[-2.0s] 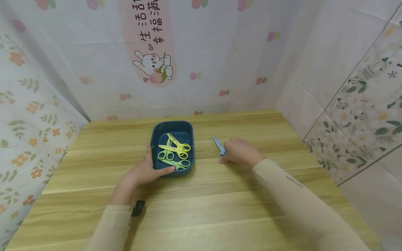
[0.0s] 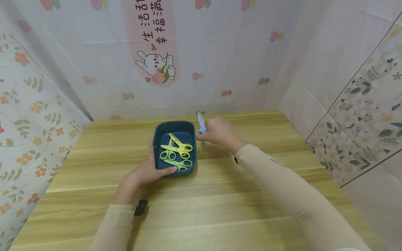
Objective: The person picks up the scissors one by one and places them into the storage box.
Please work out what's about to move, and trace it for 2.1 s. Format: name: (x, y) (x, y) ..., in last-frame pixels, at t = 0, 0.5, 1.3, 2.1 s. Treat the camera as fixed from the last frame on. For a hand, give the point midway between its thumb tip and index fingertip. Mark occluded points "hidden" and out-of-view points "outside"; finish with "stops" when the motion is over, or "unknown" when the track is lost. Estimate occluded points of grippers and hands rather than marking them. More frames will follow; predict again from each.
light blue scissors: (202, 125) (182, 132) (177, 156) (178, 156)
right hand: (206, 138) (186, 147) (180, 162) (191, 151)

